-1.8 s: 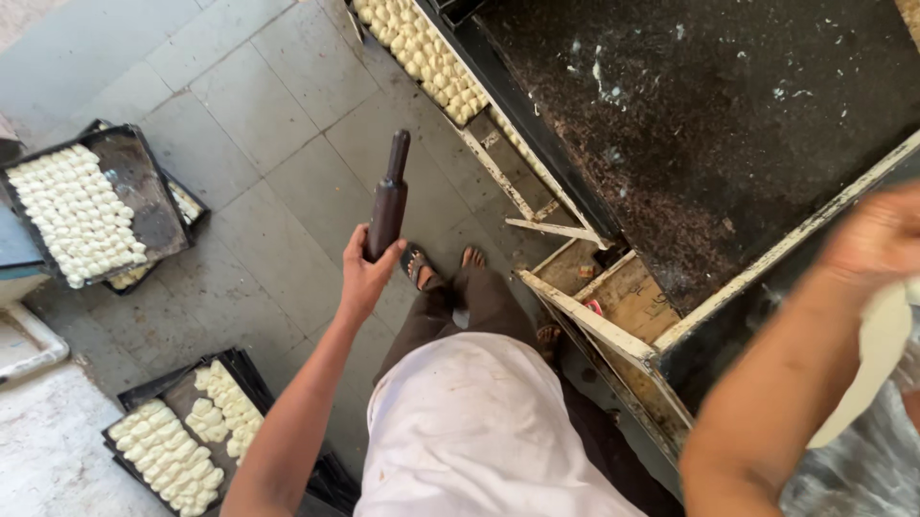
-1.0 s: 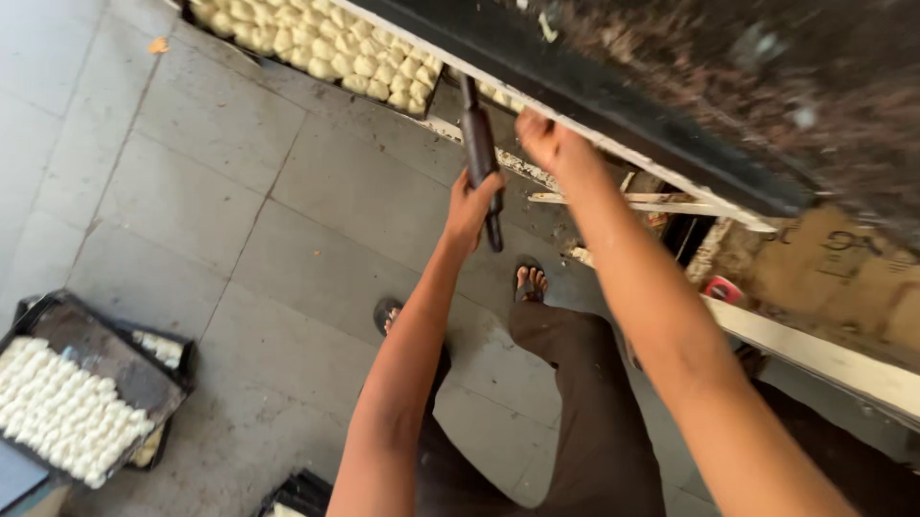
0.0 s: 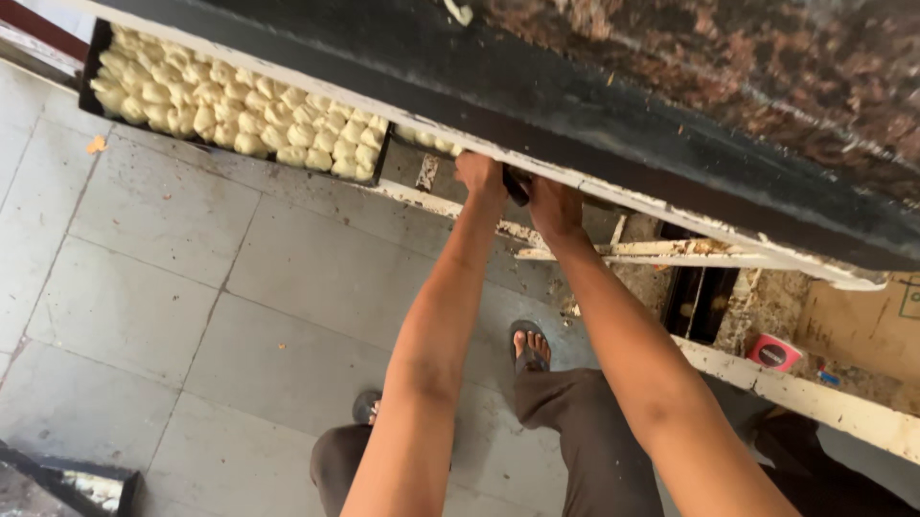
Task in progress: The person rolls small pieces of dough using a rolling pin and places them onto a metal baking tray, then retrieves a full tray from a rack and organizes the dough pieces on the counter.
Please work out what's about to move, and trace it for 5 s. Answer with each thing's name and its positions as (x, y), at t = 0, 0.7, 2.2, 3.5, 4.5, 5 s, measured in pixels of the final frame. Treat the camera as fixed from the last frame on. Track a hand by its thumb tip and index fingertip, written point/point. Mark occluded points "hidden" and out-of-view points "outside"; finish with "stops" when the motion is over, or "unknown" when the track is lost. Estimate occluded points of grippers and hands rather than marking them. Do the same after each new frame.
dark wooden rolling pin: (512, 184) (477, 174) (317, 317) (295, 503) outside hidden
black metal baking tray with rusty underside: (503, 167) (513, 175) (427, 192) (429, 394) hidden hidden
batch of small dough balls: (438, 144) (543, 180) (426, 192) (429, 396) hidden hidden
left hand: (488, 128)/(485, 139) (486, 129)/(460, 129) (347, 325)/(345, 325) (314, 495)/(326, 491) outside unknown
right hand: (528, 181)/(532, 170) (508, 190)/(505, 180) (301, 232)/(286, 186) (572, 370)/(572, 341) unknown

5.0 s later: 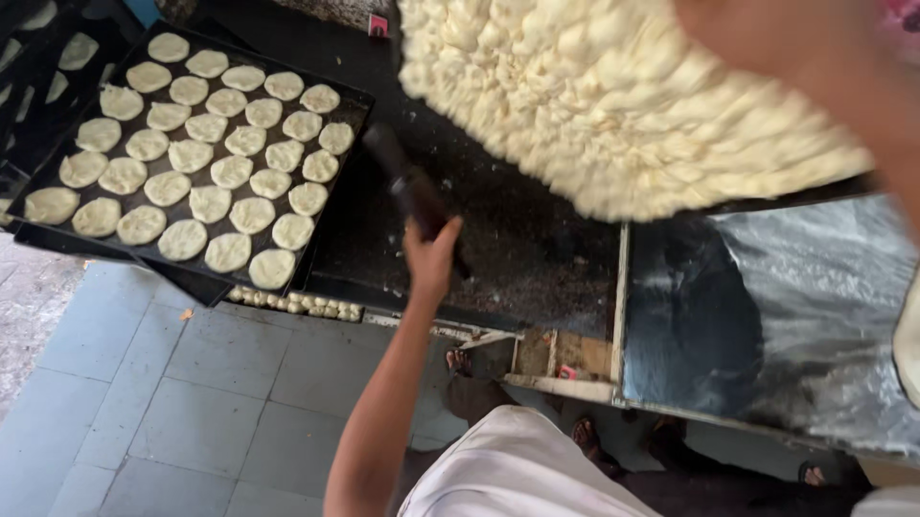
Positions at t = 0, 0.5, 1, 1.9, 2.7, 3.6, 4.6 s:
dark wooden rolling pin: (417, 198) (324, 280) (367, 246) stops
black metal baking tray with rusty underside: (632, 93) (508, 122) (524, 154) (529, 160) (535, 149) (347, 204) outside
batch of small dough balls: (618, 93) hidden hidden hidden hidden (560, 141) (560, 141)
left hand: (455, 232)/(434, 211) (363, 272)/(352, 255) (387, 240)/(362, 215) (440, 196)/(412, 177) (426, 157)/(401, 176) (247, 343)/(260, 352) outside
right hand: (649, 34)/(647, 24) (512, 220)/(515, 213) (592, 258)/(608, 251) (621, 215)/(627, 206) (628, 189)/(627, 214) (490, 170)/(486, 177) outside/(442, 506)

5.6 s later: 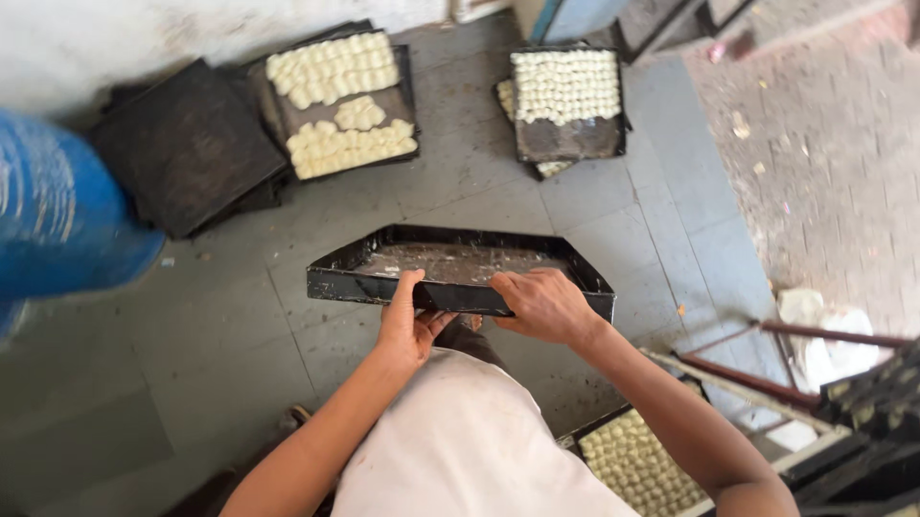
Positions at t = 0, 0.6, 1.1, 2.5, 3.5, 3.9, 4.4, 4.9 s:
black metal baking tray with rusty underside: (460, 270) (458, 206) (425, 110) hidden hidden hidden hidden hidden
left hand: (418, 269)/(425, 283) (413, 218)/(423, 228) (393, 170)/(362, 181) outside outside outside outside outside
right hand: (499, 317)/(500, 283) (567, 230)/(577, 195) (725, 251)/(734, 239) outside outside outside outside outside

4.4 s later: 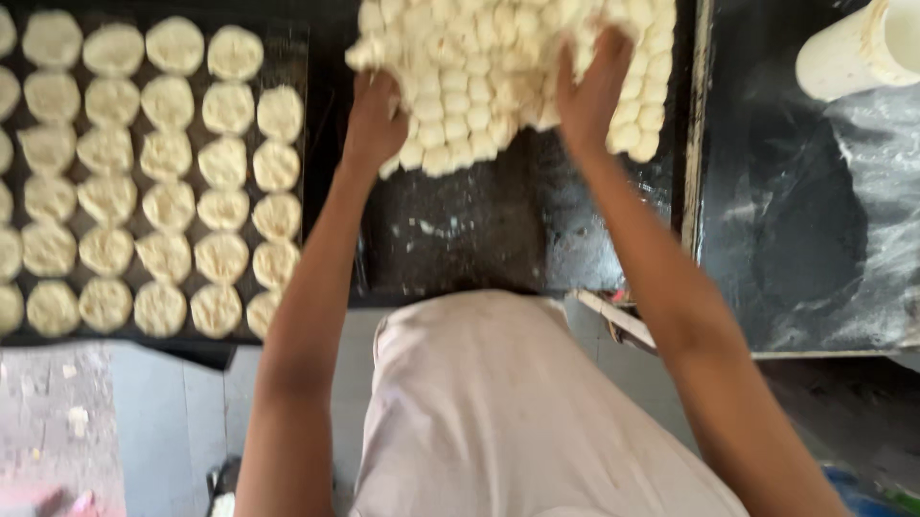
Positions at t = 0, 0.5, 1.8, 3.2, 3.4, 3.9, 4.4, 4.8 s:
dark wooden rolling pin: (363, 190) (362, 174) (400, 251) (362, 269) (362, 269) (349, 294) (394, 285) (391, 280)
black baking tray of flat dough discs: (144, 180) (144, 180) (144, 180) (144, 180) (144, 180) (148, 252) outside outside
small dough piece: hidden (502, 184) (467, 246) (283, 74) (295, 100) (271, 139) outside hidden
left hand: (404, 108)/(400, 86) (396, 208)/(359, 175) (399, 277)/(374, 248) (332, 323)/(290, 317) (271, 359)/(239, 359) (197, 367)/(194, 358) outside outside
right hand: (548, 64)/(572, 35) (507, 198)/(500, 190) (451, 290)/(450, 235) (286, 47)/(306, 63) (300, 27)/(325, 64) (376, 244)/(375, 230) (417, 235)/(416, 228) (408, 222)/(413, 220)

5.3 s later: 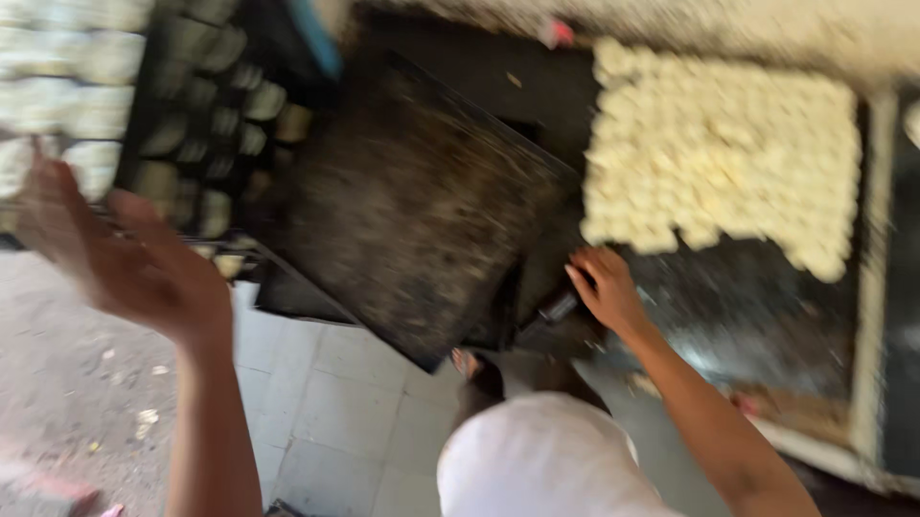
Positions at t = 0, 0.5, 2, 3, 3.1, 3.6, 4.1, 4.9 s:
dark wooden rolling pin: (563, 304) (600, 284) (587, 293) (595, 286) (601, 297) (656, 290) (606, 248) (590, 279)
small dough piece: hidden (586, 222) (634, 294) (637, 277) (639, 292) (643, 302) (633, 263) (451, 330)
left hand: (162, 217)/(120, 188) (569, 313)/(555, 282) (556, 311)/(536, 287) (566, 316)/(543, 292) (573, 309)/(547, 286) (626, 290)/(593, 267) (589, 274)/(553, 260) (576, 314)/(561, 283)
right hand: (571, 266)/(575, 257) (597, 229)/(585, 215) (644, 302)/(643, 267) (625, 336)/(630, 280) (619, 335)/(629, 282) (657, 241)/(652, 239) (642, 262)/(648, 250) (472, 340)/(471, 338)

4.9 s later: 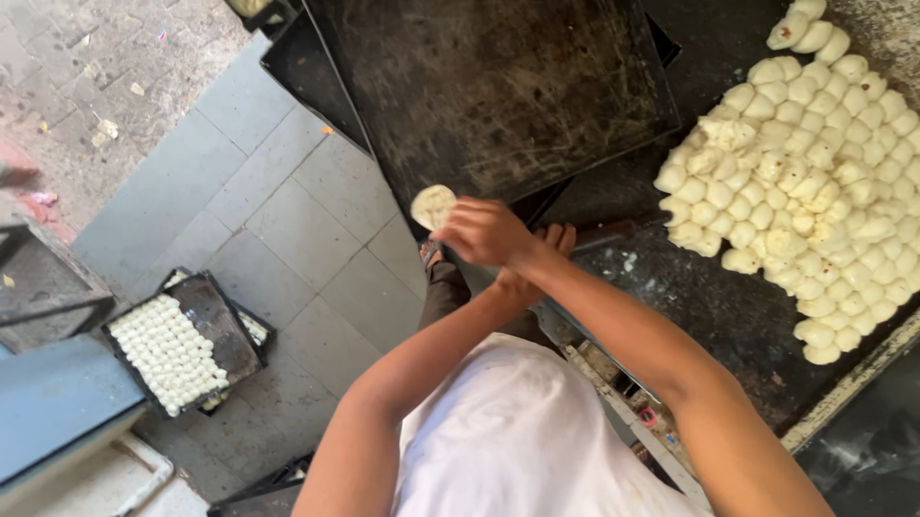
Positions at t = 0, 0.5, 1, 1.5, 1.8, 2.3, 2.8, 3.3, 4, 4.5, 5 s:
dark wooden rolling pin: (601, 234) (603, 226) (605, 218) (594, 223) (593, 220) (594, 217) (599, 220) (602, 224) (639, 276) (630, 281) (607, 229)
small dough piece: hidden hidden (720, 222) (784, 212) (822, 249) (675, 241) (664, 230) (664, 237) (670, 268) (670, 268) (669, 281)
left hand: (563, 265)/(568, 225) (560, 260)/(562, 223) (581, 254)/(574, 215) (577, 252)/(569, 215) (578, 247)/(567, 213) (578, 249)/(566, 215) (580, 250)/(568, 214) (578, 255)/(572, 216) (621, 290)/(605, 251) (611, 290)/(606, 250) (594, 256)/(571, 226)
right hand: (447, 225)/(447, 223) (589, 197)/(595, 180) (703, 248)/(711, 238) (782, 227)/(792, 205) (812, 254)/(819, 226) (669, 265)/(667, 235) (659, 250)/(651, 224) (660, 251)/(651, 232) (708, 253)/(706, 241) (695, 260)/(708, 241) (655, 272)/(649, 269)

